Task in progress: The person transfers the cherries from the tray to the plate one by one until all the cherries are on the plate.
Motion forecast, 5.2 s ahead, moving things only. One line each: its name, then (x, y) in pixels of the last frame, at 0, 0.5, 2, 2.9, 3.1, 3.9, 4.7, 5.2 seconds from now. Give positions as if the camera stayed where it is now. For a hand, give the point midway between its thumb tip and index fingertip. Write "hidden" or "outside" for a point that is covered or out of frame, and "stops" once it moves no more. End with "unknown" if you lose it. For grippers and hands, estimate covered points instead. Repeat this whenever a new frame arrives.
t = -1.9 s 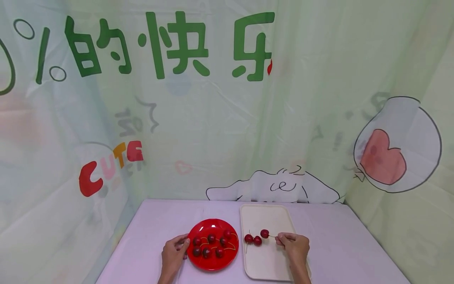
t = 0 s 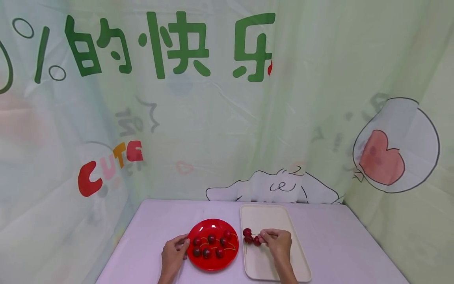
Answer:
red cherry with stem: (247, 233) (242, 232) (230, 232) (224, 232) (223, 233) (219, 232) stops
right hand: (272, 230) (267, 228) (253, 228) (246, 228) (245, 228) (241, 228) stops

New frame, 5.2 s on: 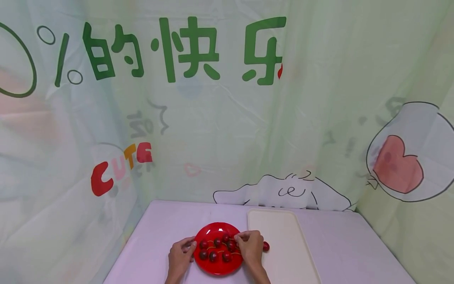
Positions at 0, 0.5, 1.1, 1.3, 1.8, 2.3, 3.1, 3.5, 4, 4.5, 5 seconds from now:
red cherry with stem: (266, 247) (266, 247) (266, 247) (266, 247) (266, 247) (266, 247) (265, 246) (265, 246) (267, 243) (268, 239) (267, 237)
right hand: (246, 235) (248, 235) (260, 230) (265, 226) (273, 226) (269, 231) (268, 233) (272, 232) (279, 233) (283, 232) (282, 230)

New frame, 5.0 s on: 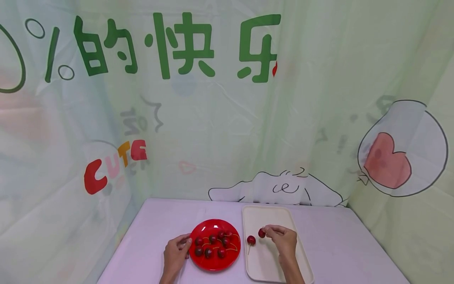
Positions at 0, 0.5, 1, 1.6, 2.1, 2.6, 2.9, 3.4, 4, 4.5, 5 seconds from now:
red cherry with stem: (262, 233) (261, 232) (256, 233) (253, 231) (247, 228) (239, 228) (234, 227) (229, 227) (221, 227) (217, 228) (216, 228)
right hand: (277, 226) (276, 226) (273, 226) (271, 226) (265, 226) (257, 226) (252, 225) (245, 225) (235, 226) (230, 227) (228, 229)

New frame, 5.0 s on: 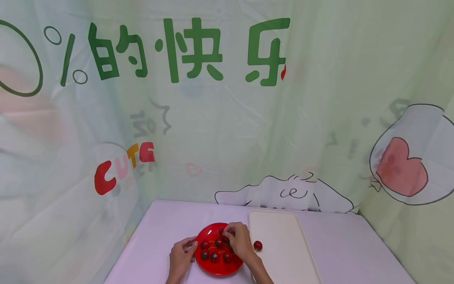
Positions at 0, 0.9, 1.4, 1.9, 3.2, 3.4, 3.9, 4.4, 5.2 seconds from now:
right hand: (234, 233) (235, 237) (235, 237) (236, 235) (268, 230) (271, 232) (274, 240) (271, 253) (266, 256)

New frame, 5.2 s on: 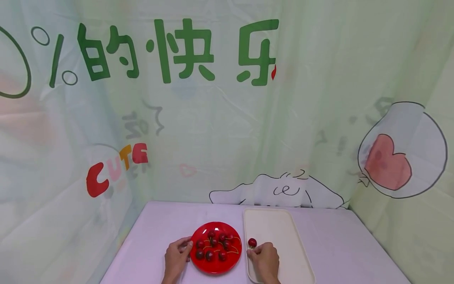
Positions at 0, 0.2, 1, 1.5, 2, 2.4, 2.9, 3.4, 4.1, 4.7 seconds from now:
red cherry with stem: (253, 243) (253, 243) (252, 241) (250, 240) (249, 237) (250, 235) (248, 233) (243, 229) (238, 229) (232, 227)
right hand: (260, 253) (261, 253) (262, 251) (265, 250) (267, 246) (267, 245) (266, 242) (262, 238) (256, 237) (251, 235)

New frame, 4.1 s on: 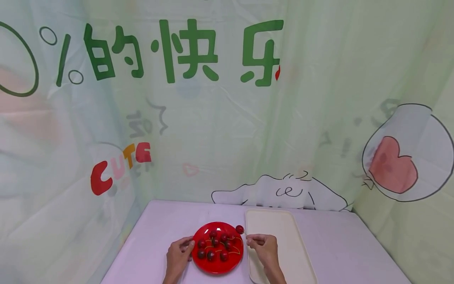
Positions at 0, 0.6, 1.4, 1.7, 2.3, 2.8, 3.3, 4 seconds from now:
red cherry with stem: (240, 230) (234, 227) (220, 226) (218, 226) (214, 230) (209, 230) (207, 233) (207, 236)
right hand: (258, 238) (253, 235) (240, 233) (237, 233) (233, 234) (227, 233) (224, 234) (222, 237)

